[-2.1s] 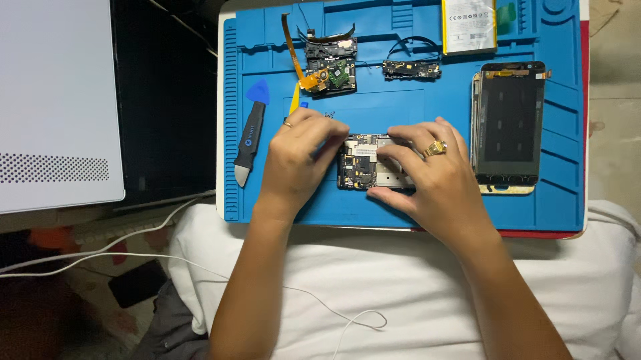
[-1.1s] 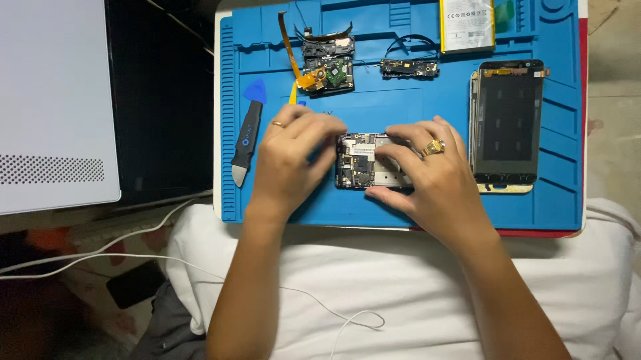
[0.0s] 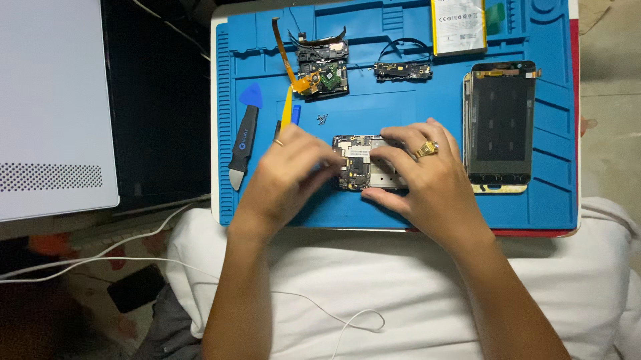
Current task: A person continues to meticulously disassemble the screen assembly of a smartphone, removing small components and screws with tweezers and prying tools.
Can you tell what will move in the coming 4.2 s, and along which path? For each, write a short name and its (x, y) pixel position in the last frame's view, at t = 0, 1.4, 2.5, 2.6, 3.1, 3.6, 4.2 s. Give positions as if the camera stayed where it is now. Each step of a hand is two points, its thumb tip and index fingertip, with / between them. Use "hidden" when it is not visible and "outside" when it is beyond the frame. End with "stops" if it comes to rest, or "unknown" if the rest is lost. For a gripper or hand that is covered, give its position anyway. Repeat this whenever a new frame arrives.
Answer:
left hand: (340, 172)/(338, 164) (336, 142)/(335, 138) stops

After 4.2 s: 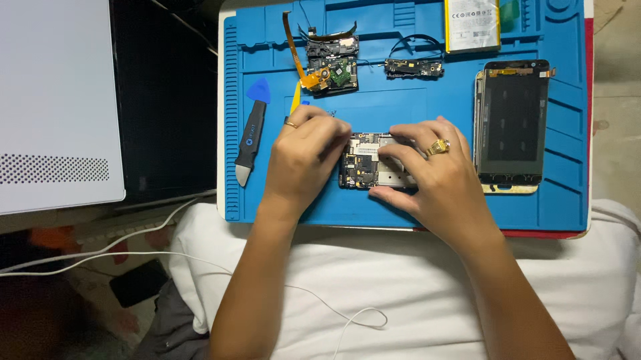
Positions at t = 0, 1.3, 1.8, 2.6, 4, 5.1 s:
left hand: (346, 137)/(342, 138) (345, 136)/(346, 135) (346, 135)/(343, 140) (345, 135)/(341, 140) (341, 151)/(336, 147) (340, 155)/(343, 156)

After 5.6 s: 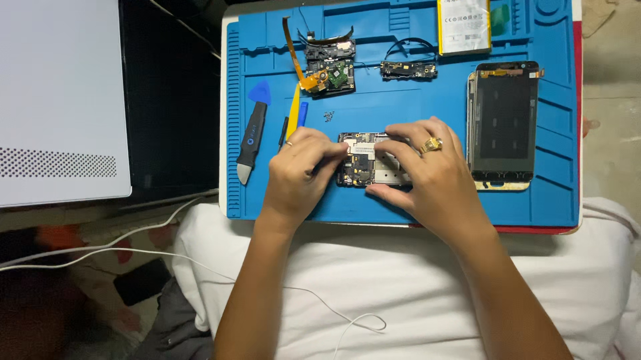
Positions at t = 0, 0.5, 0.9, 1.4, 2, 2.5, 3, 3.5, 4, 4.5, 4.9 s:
left hand: (344, 155)/(342, 153) (342, 154)/(336, 161) (334, 165)/(337, 160) (338, 153)/(326, 167) (344, 154)/(332, 164) (354, 154)/(341, 158) (350, 153)/(341, 156) (341, 157)/(346, 150) (342, 153)/(340, 156) stops

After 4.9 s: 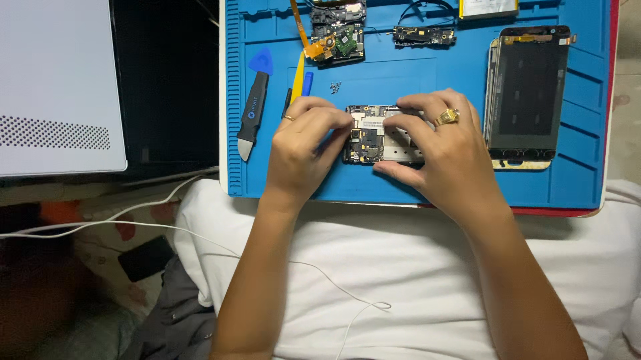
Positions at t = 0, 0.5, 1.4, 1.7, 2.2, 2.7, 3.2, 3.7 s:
left hand: (350, 126)/(348, 127) (351, 127)/(350, 125) (349, 126)/(350, 124) (348, 125)/(347, 123) (348, 124)/(342, 125) (349, 124)/(343, 126) (350, 129)/(351, 130) (371, 135)/(373, 141)

